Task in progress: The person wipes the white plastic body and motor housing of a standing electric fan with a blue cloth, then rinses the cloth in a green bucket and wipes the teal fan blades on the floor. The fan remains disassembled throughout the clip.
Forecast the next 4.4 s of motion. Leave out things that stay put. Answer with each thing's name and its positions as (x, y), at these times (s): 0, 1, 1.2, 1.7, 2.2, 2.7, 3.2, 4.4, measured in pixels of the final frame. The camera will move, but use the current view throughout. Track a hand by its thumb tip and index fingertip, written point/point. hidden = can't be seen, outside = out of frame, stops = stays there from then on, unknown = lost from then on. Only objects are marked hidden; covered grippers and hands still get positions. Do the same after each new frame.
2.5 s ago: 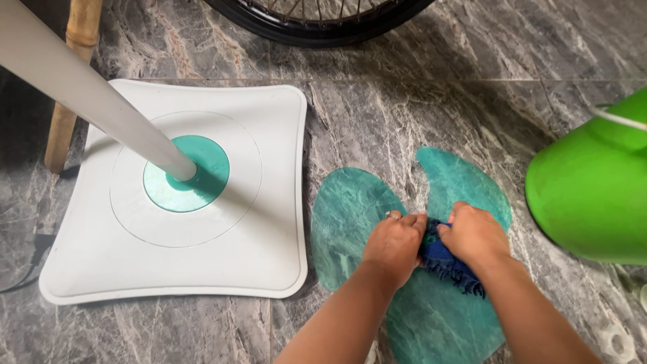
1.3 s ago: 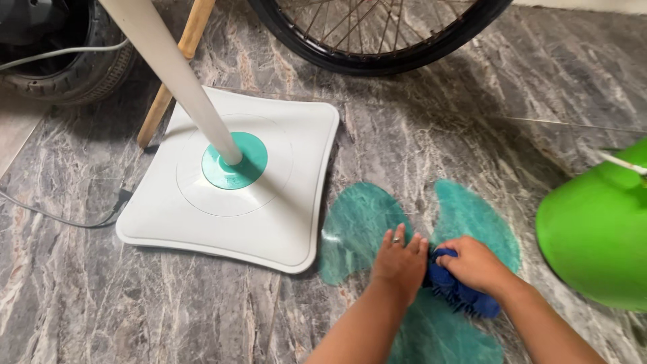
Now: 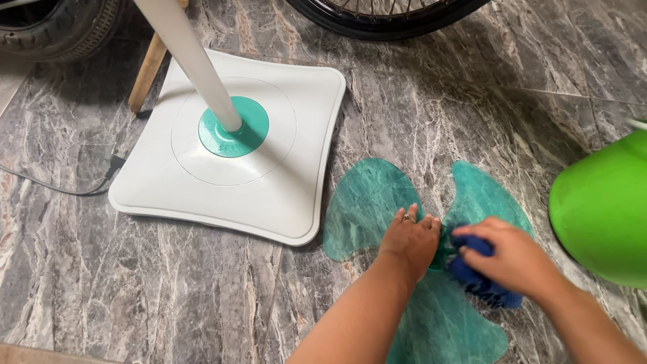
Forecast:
blue fringed cloth: (481, 269) (466, 265) (460, 266) (512, 288) (547, 305) (536, 314) (478, 275) (467, 286)
left hand: (424, 245)/(435, 216) (427, 257)/(436, 213) (426, 255)/(438, 216) (432, 274)/(422, 221) (421, 287)/(434, 236) (410, 266)/(444, 253) (428, 278)/(429, 226) (422, 285)/(423, 240)
right hand: (463, 258)/(456, 238) (449, 237)/(457, 221) (452, 236)/(465, 230) (516, 251)/(520, 252) (530, 270)/(535, 248) (511, 277)/(513, 252) (468, 265)/(463, 241) (449, 263)/(460, 248)

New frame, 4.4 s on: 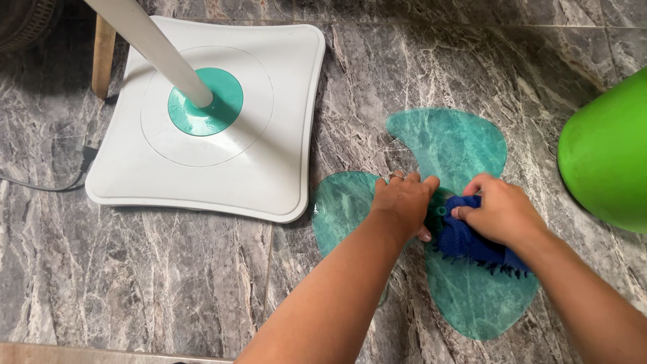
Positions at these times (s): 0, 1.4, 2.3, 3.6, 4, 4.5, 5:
blue fringed cloth: (475, 237) (484, 235) (468, 233) (472, 236) (464, 231) (494, 248) (480, 229)
right hand: (455, 215)/(467, 198) (465, 211)/(454, 207) (467, 205)/(471, 196) (463, 215)/(461, 201) (457, 206)/(459, 194) (472, 224)/(467, 209) (458, 201)/(449, 186)

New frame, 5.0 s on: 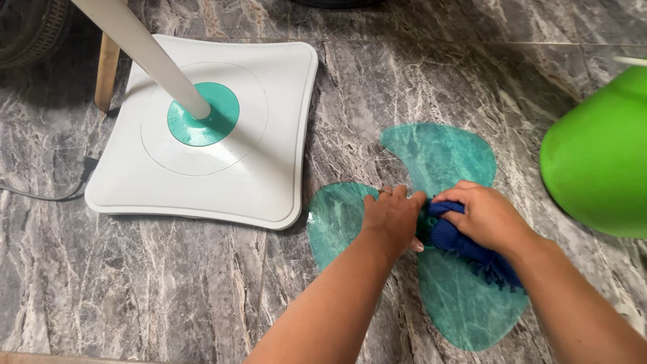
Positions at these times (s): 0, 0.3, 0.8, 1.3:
blue fringed cloth: (467, 244) (449, 232) (459, 218) (559, 253)
teal three-blade fan propeller: (427, 221) (427, 221) (427, 221) (441, 227)
left hand: (420, 250)/(414, 208) (418, 250)/(413, 204) (409, 239)/(407, 196) (433, 253)/(416, 197)
right hand: (445, 216)/(437, 201) (440, 211)/(434, 199) (429, 200)/(438, 189) (555, 219)/(560, 208)

